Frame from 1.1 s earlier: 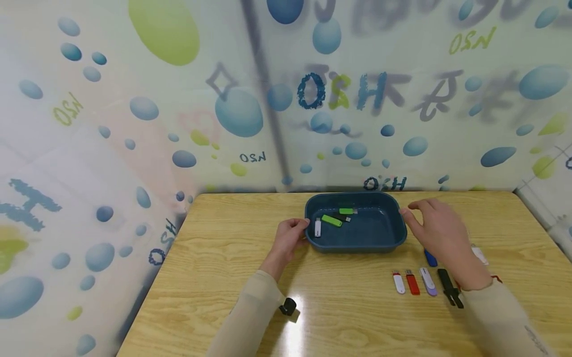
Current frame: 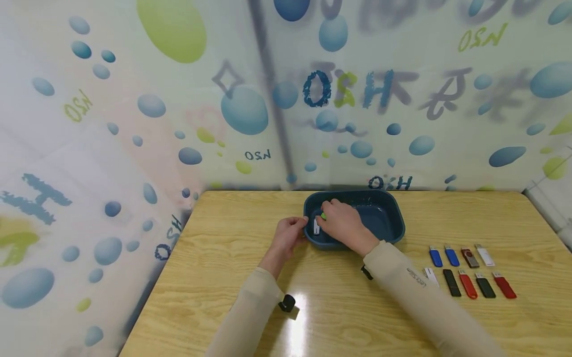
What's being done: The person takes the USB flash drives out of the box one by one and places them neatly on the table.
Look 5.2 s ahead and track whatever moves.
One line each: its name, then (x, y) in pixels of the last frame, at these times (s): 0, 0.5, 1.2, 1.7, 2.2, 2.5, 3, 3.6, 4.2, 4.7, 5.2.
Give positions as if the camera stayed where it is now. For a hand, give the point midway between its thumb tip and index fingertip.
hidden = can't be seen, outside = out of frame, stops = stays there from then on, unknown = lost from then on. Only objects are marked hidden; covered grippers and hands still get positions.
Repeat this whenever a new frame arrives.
white USB flash drive: (316, 227) hidden hidden hidden (320, 217) (326, 214) (357, 199) (406, 190) (431, 204) (432, 227) (423, 243)
right hand: (317, 215) (310, 222) (310, 223) (311, 226) (317, 220) (322, 217) (353, 201) (402, 192) (426, 209) (428, 232) (419, 246)

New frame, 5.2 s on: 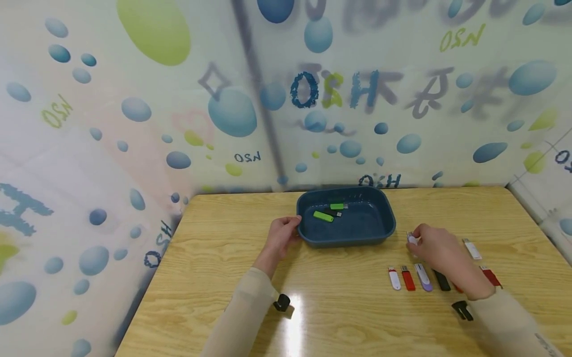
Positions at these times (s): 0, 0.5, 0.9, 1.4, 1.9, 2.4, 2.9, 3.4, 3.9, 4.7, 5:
right hand: (409, 243) (406, 250) (404, 251) (406, 249) (407, 225) (380, 213) (347, 208) (323, 210) (316, 214) (315, 219) (315, 222)

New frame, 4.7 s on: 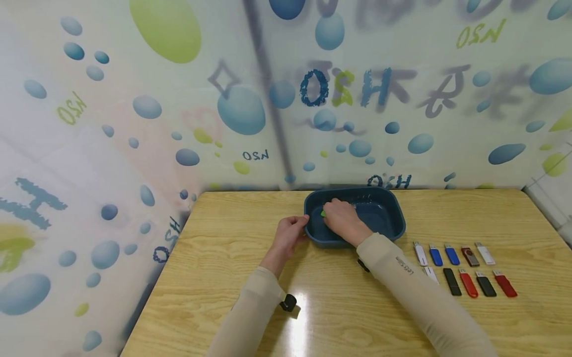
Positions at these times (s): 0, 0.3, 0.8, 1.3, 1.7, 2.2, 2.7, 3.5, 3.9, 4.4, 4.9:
lime green USB flash drive: (324, 214) (323, 217) (322, 223) (322, 222) (323, 211) (354, 209) (384, 217) (413, 234) (419, 240) (412, 244) (407, 247)
right hand: (323, 219) (322, 221) (321, 224) (321, 226) (320, 217) (352, 216) (381, 225) (411, 241) (414, 244) (405, 247) (399, 249)

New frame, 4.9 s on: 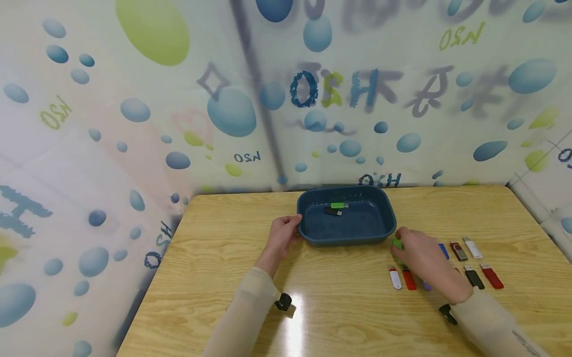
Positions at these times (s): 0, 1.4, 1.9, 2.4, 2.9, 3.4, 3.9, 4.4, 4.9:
right hand: (390, 246) (393, 246) (397, 221) (358, 213) (334, 208) (326, 210) (323, 213) (321, 214) (327, 224)

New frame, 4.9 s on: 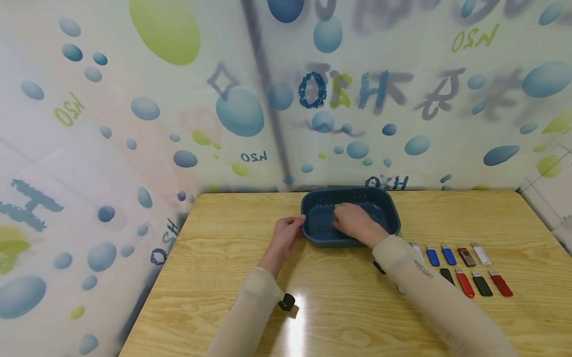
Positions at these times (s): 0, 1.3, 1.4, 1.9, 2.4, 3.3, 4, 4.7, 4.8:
black USB flash drive: hidden (350, 210) (354, 209) (367, 206) (382, 211) (401, 240) (396, 250) (390, 252) (390, 252)
right hand: (333, 225) (348, 217) (350, 217) (362, 212) (377, 217) (393, 244) (389, 257) stops

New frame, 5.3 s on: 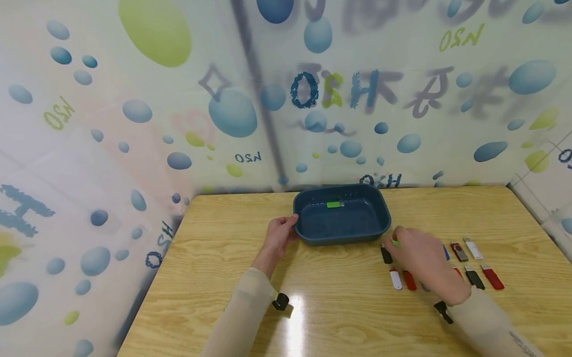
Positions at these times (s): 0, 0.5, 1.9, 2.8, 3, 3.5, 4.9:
right hand: (387, 244) (390, 214) (333, 203) (324, 211) (323, 211) (323, 213) (332, 215)

